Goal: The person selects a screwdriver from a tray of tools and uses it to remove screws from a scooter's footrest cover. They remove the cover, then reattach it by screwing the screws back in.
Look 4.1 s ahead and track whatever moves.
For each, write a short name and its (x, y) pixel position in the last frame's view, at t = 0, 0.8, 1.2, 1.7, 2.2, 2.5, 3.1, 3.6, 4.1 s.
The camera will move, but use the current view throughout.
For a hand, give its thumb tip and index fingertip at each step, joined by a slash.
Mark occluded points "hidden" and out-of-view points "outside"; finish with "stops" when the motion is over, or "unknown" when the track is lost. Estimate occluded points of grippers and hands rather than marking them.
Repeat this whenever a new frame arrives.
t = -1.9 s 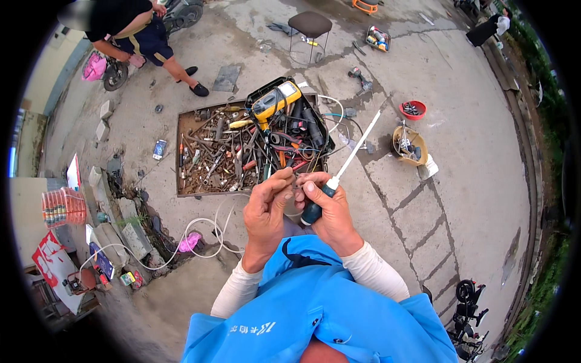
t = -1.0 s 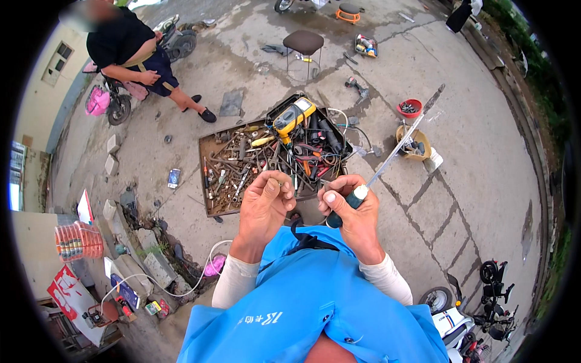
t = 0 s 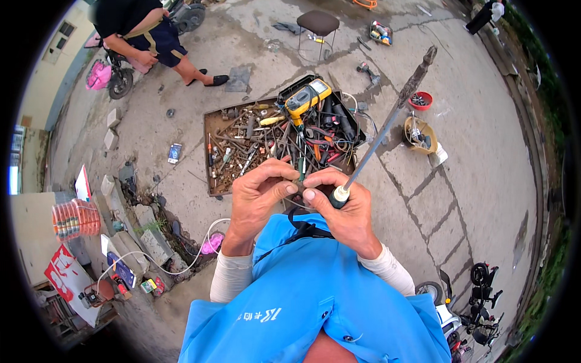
long screwdriver with dark green handle: (360, 166) (356, 150) (349, 147) (346, 148) (368, 165) (371, 171) (369, 180) (368, 190) (365, 192)
small rusty screw with fitting: (300, 184) (294, 173) (291, 173) (289, 176) (315, 190) (316, 196) (316, 207) (315, 214) (315, 216)
left hand: (295, 189)/(295, 174) (291, 179)/(289, 168) (287, 177)/(284, 166) (286, 184)/(285, 173) (307, 198)/(308, 186) (305, 201)/(309, 192) (307, 214)/(310, 203) (309, 221)/(311, 210) (309, 224)/(311, 213)
right hand: (307, 194)/(308, 184) (306, 177)/(304, 169) (301, 175)/(299, 168) (300, 178)/(297, 172) (319, 197)/(321, 187) (322, 200)/(323, 193) (322, 209)/(324, 203) (321, 218)/(323, 210) (320, 219)/(320, 212)

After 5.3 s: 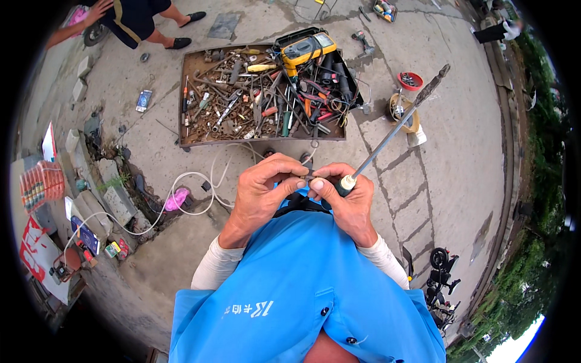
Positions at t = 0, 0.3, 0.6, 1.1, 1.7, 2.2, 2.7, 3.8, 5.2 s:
long screwdriver with dark green handle: (369, 158) (369, 156) (367, 151) (364, 146) (349, 149) (346, 149) (337, 149) (337, 143) (365, 154)
small rusty screw with fitting: (309, 177) (311, 176) (313, 175) (314, 168) (305, 161) (312, 168) (313, 172) (310, 163) (345, 172)
left hand: (301, 185)/(303, 172) (303, 185)/(307, 173) (307, 184)/(310, 172) (313, 176)/(313, 164) (301, 165)/(303, 157) (305, 168)/(309, 164) (305, 178)/(310, 168) (304, 170)/(306, 160) (337, 178)/(344, 168)
right hand: (315, 181)/(316, 175) (317, 178)/(318, 176) (321, 172)/(318, 175) (324, 165)/(320, 174) (312, 169)/(315, 162) (314, 172)/(316, 173) (318, 173)/(319, 176) (315, 164)/(314, 168) (350, 174)/(345, 177)

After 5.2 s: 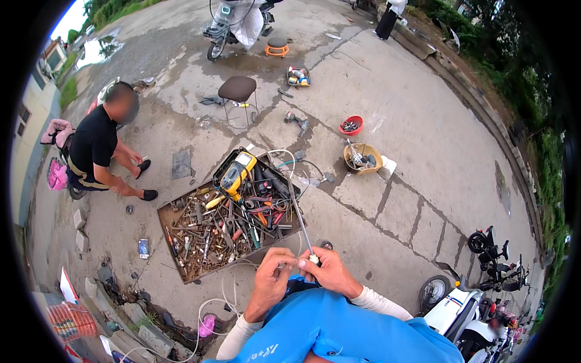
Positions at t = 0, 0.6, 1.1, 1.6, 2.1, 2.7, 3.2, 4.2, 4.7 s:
long screwdriver with dark green handle: (307, 240) (368, 208) (386, 201) (401, 167) (393, 133) (391, 107) (391, 100) (364, 55) (353, 43)
small rusty screw with fitting: (298, 261) (364, 229) (381, 218) (394, 181) (389, 144) (391, 116) (392, 110) hidden hidden
left hand: (296, 268)/(296, 259) (362, 233)/(361, 228) (382, 220)/(380, 209) (393, 181)/(394, 175) (388, 145)/(387, 144) (392, 116)/(390, 113) (394, 108)/(392, 104) (362, 61)/(360, 62) (353, 47)/(351, 48)
right hand: (300, 261)/(301, 265) (367, 229)/(364, 233) (385, 217)/(382, 223) (396, 179)/(395, 186) (389, 143)/(389, 150) (391, 117)/(391, 123) (392, 109)/(394, 114) (364, 61)/(366, 66) (354, 49)/(356, 52)

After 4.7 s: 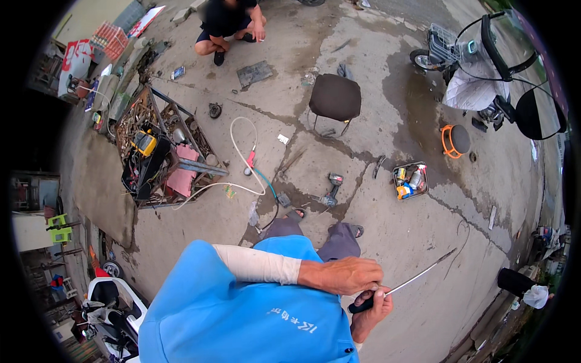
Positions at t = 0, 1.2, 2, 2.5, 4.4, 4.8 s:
long screwdriver with dark green handle: (402, 285) (482, 267) (516, 231) (530, 200) (535, 168) (534, 171)
small rusty screw with fitting: hidden (476, 268) (514, 230) (528, 200) (534, 171) (533, 172)
left hand: (375, 288)/(374, 283) (479, 266)/(478, 264) (515, 229)/(515, 228) (529, 197)/(526, 199) (534, 168)/(531, 170) (534, 171)/(534, 170)
right hand: (382, 288)/(376, 290) (474, 269)/(474, 270) (514, 231)/(514, 232) (528, 204)/(529, 203) (535, 174)/(535, 172) (533, 175)/(533, 174)

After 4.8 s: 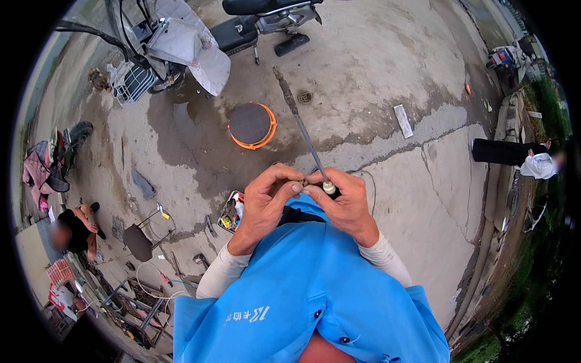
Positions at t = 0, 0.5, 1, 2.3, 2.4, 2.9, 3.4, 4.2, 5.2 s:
long screwdriver with dark green handle: (318, 162) (269, 191) (280, 185) (295, 147) (298, 147) (364, 131) (308, 165) (299, 162) (307, 178)
small rusty screw with fitting: (304, 183) (283, 200) (296, 195) (298, 172) (299, 172) (255, 149) (212, 132) (198, 135) (208, 138)
left hand: (298, 185)/(301, 177) (278, 195)/(281, 191) (293, 190)/(296, 188) (296, 177)/(297, 169) (297, 176)/(298, 169) (250, 151)/(256, 143) (204, 136)/(212, 123) (191, 141)/(200, 125) (193, 141)/(206, 126)
right hand: (306, 190)/(310, 179) (288, 199)/(288, 191) (301, 199)/(305, 192) (307, 169)/(304, 187) (308, 169)/(305, 188) (358, 170)/(349, 140) (347, 204)/(354, 176) (338, 196)/(341, 169) (362, 198)/(342, 207)

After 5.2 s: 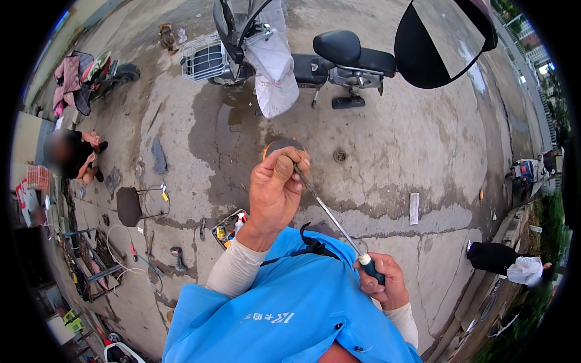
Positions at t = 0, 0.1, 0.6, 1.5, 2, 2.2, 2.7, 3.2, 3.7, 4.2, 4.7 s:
long screwdriver with dark green handle: (342, 231) (343, 228) (344, 230) (336, 227) (329, 231) (331, 229) (348, 228) (364, 223) (390, 218) (341, 195) (372, 166)
small rusty screw with fitting: (295, 166) (295, 165) (291, 169) (294, 161) (293, 163) (301, 161) (314, 164) (320, 160) (325, 157) (329, 154) hidden
left hand: (282, 161)/(297, 155) (281, 159)/(296, 153) (276, 161)/(295, 161) (280, 161)/(302, 151) (285, 162)/(299, 155) (293, 160)/(306, 153) (311, 164)/(317, 163) (310, 202)/(309, 201) (340, 181)/(341, 185) (331, 152)/(329, 157) (351, 136)/(352, 137)
right hand: (380, 261)/(359, 263) (375, 265)/(362, 261) (365, 262)/(376, 246) (372, 257)/(348, 260) (352, 263)/(345, 252) (347, 264)/(345, 251) (351, 257)/(353, 253) (364, 246)/(365, 245) (390, 244)/(387, 241) (348, 217)/(345, 214) (364, 166)/(363, 172)

